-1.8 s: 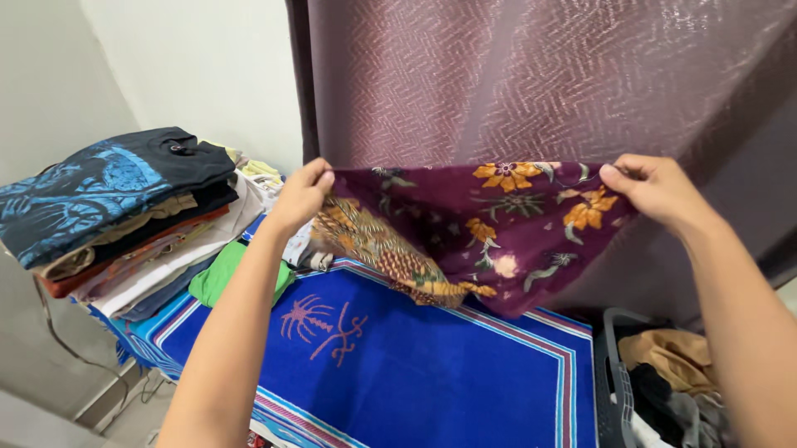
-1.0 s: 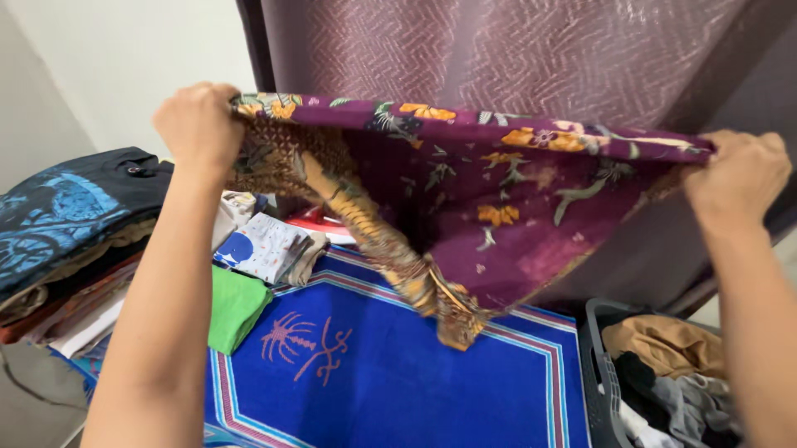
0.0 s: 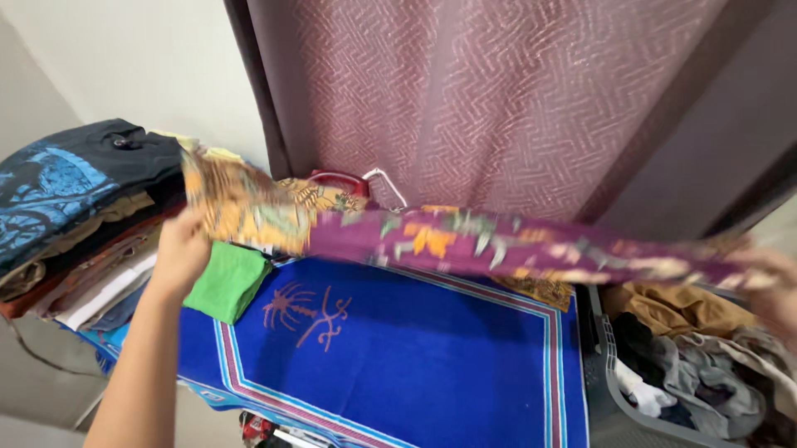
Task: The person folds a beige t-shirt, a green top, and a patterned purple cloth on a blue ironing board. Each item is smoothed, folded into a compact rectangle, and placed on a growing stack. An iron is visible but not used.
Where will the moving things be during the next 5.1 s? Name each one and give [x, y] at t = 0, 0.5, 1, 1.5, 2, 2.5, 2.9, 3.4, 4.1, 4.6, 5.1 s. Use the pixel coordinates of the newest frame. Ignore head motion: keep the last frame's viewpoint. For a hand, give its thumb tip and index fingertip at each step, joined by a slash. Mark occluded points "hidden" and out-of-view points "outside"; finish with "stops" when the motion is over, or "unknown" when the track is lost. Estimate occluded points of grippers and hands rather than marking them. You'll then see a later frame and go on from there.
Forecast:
purple floral batik cloth: [442, 243] [441, 315] [431, 319] [431, 319] [431, 319] [431, 319] [431, 319] [431, 319] [431, 319] [427, 328] [427, 327]
left hand: [214, 225]/[225, 209] [219, 347]/[235, 325] [369, 342]/[373, 307] [288, 339]/[275, 305] [388, 336]/[384, 303] [341, 299]/[329, 269] [380, 281]/[370, 253] [394, 327]/[391, 296] [228, 365]/[226, 341] [194, 362]/[174, 363] [211, 298]/[204, 301]
right hand: [731, 281]/[719, 266] [678, 423]/[665, 411] [470, 345]/[471, 321] [518, 361]/[541, 334] [394, 335]/[401, 305] [496, 313]/[513, 294] [459, 290]/[471, 266] [410, 345]/[420, 319] [570, 395]/[577, 384] [661, 422]/[646, 420] [655, 420]/[670, 425]

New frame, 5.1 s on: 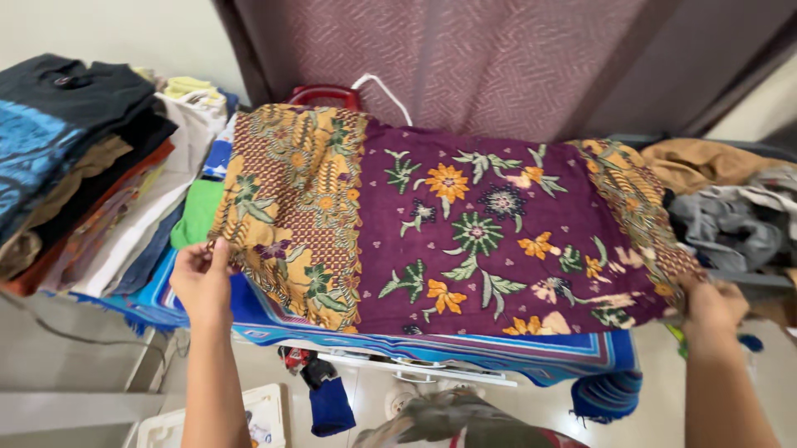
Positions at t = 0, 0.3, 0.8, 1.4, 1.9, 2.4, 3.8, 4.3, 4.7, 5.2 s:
purple floral batik cloth: [455, 230] [460, 228] [463, 241] [454, 249] [452, 229] [463, 152] outside outside outside [398, 391]
left hand: [222, 243]/[215, 247] [319, 191]/[310, 189] [455, 195]/[448, 193] [461, 201]/[461, 193] [440, 231]/[431, 198] [418, 292]/[412, 283] outside outside outside outside
right hand: [676, 275]/[691, 276] [665, 246]/[669, 243] [510, 201]/[513, 183] [467, 195]/[464, 183] [478, 159]/[476, 149] [599, 11]/[603, 2] [315, 218]/[314, 212] [272, 309]/[270, 296] [402, 232]/[402, 217] [658, 148]/[644, 158]

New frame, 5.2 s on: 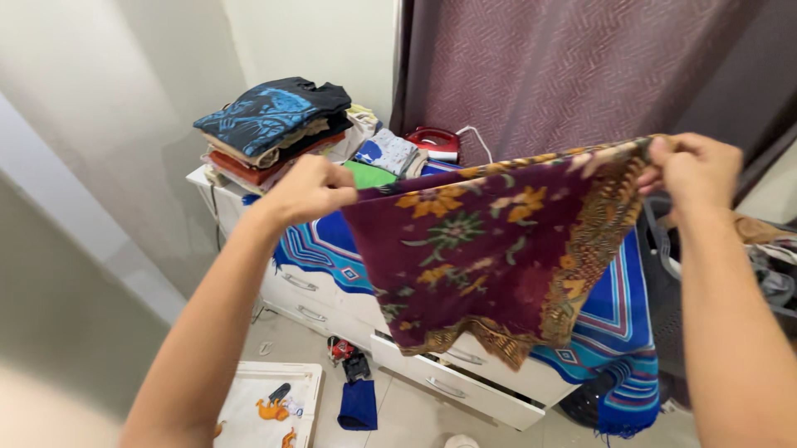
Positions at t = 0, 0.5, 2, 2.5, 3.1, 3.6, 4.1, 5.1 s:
purple floral batik cloth: [492, 249] [636, 219] [489, 251] [492, 237] [503, 215] [493, 277] [499, 257] [505, 243]
left hand: [355, 199]/[346, 199] [530, 145]/[508, 156] [386, 250]/[374, 257] [392, 246]/[388, 255] [392, 215]/[391, 215] [365, 279]/[357, 282] [492, 241]/[489, 225] [435, 188]/[435, 181]
right hand: [655, 142]/[649, 148] outside [579, 260]/[587, 244] [597, 298]/[633, 301] [652, 268]/[643, 265] [654, 376]/[680, 373] [506, 242]/[504, 228] [572, 208]/[574, 205]

